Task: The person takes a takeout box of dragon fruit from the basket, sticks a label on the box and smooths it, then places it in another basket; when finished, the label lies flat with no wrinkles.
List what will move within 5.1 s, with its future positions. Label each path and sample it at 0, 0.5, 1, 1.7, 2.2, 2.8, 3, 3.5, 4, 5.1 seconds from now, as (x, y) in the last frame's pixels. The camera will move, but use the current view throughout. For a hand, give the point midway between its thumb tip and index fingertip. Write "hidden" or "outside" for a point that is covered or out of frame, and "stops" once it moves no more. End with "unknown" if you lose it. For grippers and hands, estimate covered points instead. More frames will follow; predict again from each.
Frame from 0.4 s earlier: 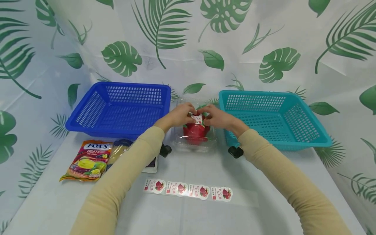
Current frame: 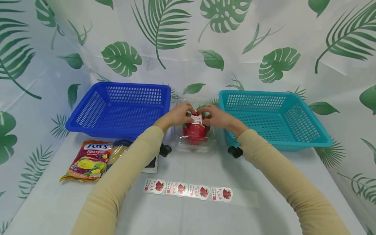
right hand: (205, 117) (205, 116) (205, 117) (205, 116) (205, 117) (207, 118) (207, 117) (213, 116) (214, 121) unknown

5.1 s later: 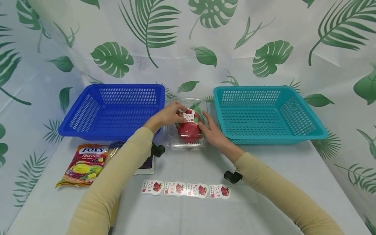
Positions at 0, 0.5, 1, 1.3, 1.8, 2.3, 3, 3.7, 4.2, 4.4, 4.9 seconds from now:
clear plastic box of dragon fruit: (188, 126) (188, 126) (188, 126) (188, 126) (188, 126) (188, 126) (188, 126) (188, 126) (188, 126) (188, 126) (194, 107)
white and red dragon fruit label: (189, 116) (189, 116) (189, 117) (189, 117) (188, 117) (188, 117) (188, 117) (187, 116) (187, 117) (187, 118) (194, 100)
left hand: (193, 116) (194, 117) (194, 117) (194, 117) (193, 117) (193, 117) (193, 117) (193, 115) (196, 117) (196, 114) (208, 122)

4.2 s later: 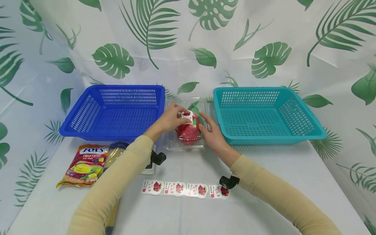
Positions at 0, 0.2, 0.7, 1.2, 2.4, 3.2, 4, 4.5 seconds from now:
clear plastic box of dragon fruit: (188, 127) (188, 126) (194, 107) (214, 73) (242, 85) (265, 103) (264, 113) (261, 116)
white and red dragon fruit label: (187, 117) (187, 118) (194, 100) (219, 64) (246, 76) (267, 94) (263, 104) (262, 107)
left hand: (195, 117) (195, 115) (207, 122) (224, 128) (230, 119) stops
right hand: (206, 118) (206, 118) (215, 102) (243, 72) (271, 81) (292, 95) (286, 104) (282, 110)

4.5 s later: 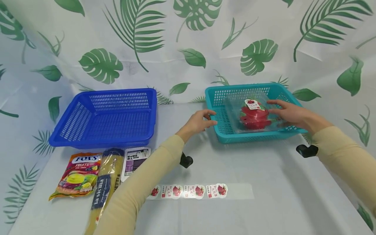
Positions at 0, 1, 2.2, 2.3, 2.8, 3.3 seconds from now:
right hand: (272, 106) (275, 110) stops

